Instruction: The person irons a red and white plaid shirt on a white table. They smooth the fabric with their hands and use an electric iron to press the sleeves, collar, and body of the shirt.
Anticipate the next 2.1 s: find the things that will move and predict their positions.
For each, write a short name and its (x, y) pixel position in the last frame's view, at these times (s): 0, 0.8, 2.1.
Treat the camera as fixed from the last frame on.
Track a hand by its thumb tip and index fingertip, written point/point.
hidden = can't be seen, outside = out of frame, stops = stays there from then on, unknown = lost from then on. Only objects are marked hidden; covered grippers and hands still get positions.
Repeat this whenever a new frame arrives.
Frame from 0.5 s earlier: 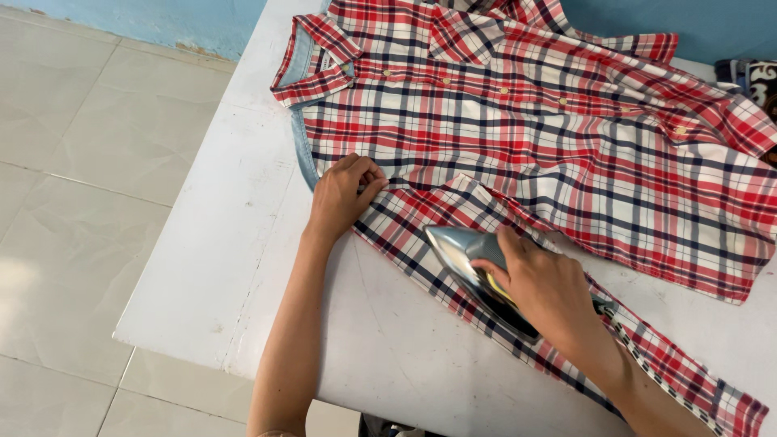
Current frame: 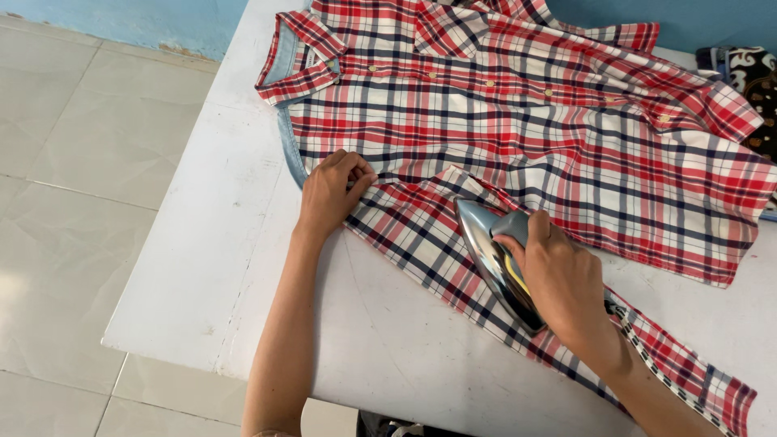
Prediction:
grey and chrome electric iron: (505, 261) (503, 287) (534, 299)
left hand: (371, 176)/(366, 176) (371, 173)/(366, 173) (432, 224)/(444, 202)
right hand: (497, 243)/(536, 235) (486, 289)/(511, 257) (527, 297)/(564, 271)

